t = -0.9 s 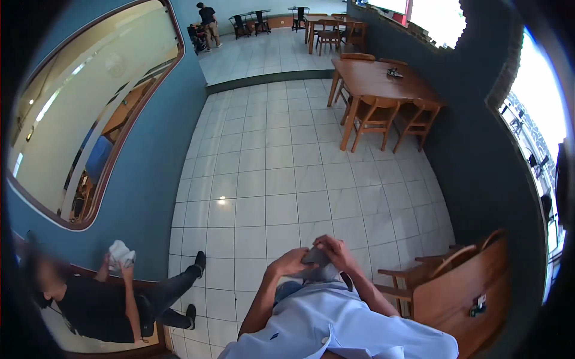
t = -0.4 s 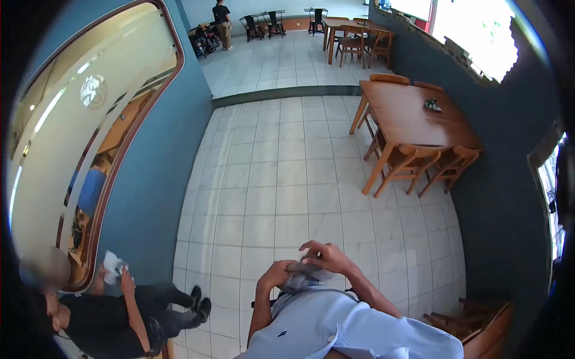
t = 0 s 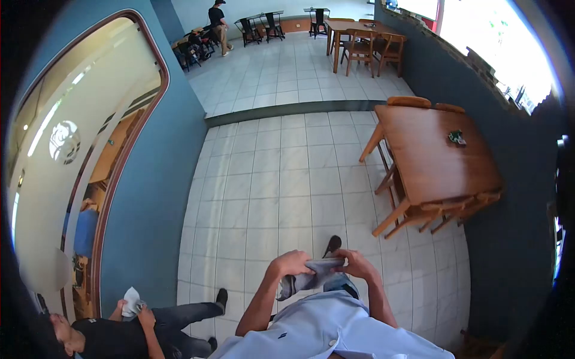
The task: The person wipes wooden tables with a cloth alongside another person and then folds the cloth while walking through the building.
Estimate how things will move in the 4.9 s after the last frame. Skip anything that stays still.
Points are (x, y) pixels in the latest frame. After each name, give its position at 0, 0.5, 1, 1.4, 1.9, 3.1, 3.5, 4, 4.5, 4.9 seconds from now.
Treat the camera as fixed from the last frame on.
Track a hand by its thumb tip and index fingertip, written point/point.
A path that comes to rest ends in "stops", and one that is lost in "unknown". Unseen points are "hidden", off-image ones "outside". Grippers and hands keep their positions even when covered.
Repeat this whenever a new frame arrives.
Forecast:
grey cloth: (312, 272) (308, 130) (287, 71) (287, 55) (261, 39) (239, 15) (235, 15) (229, 19) (217, 21) (214, 19)
left hand: (309, 272)/(308, 265) (298, 142)/(295, 142) (280, 71)/(275, 72) (281, 61)/(280, 62) (270, 50)/(268, 51) (240, 20)/(236, 21) (233, 15)/(234, 15) (229, 20)/(228, 21) (217, 22)/(217, 23) (214, 18)/(215, 19)
right hand: (332, 271)/(333, 257) (322, 123)/(319, 118) (298, 69)/(298, 67) (293, 49)/(294, 49) (257, 28)/(256, 29) (243, 13)/(242, 14) (236, 16)/(236, 15) (229, 18)/(228, 17) (217, 19)/(217, 19) (218, 20)/(218, 21)

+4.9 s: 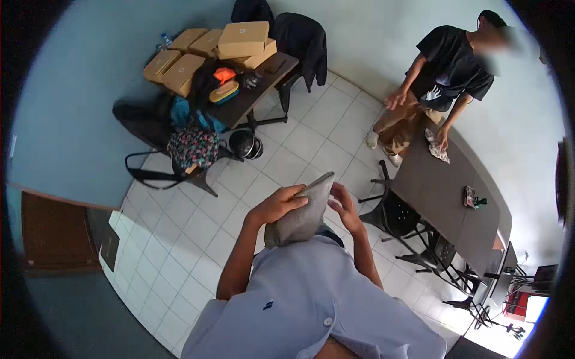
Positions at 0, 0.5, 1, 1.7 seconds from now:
grey cloth: (303, 214) (346, 93) (341, 180) hidden
black smartphone: (275, 66) (275, 66) (275, 66) (307, 69)
left hand: (307, 199)/(308, 198) (303, 97)/(303, 93) (279, 68)/(272, 69) (309, 73)/(301, 68)
right hand: (328, 201)/(330, 187) (349, 91)/(348, 89) (342, 171)/(343, 176) (303, 176)/(301, 187)

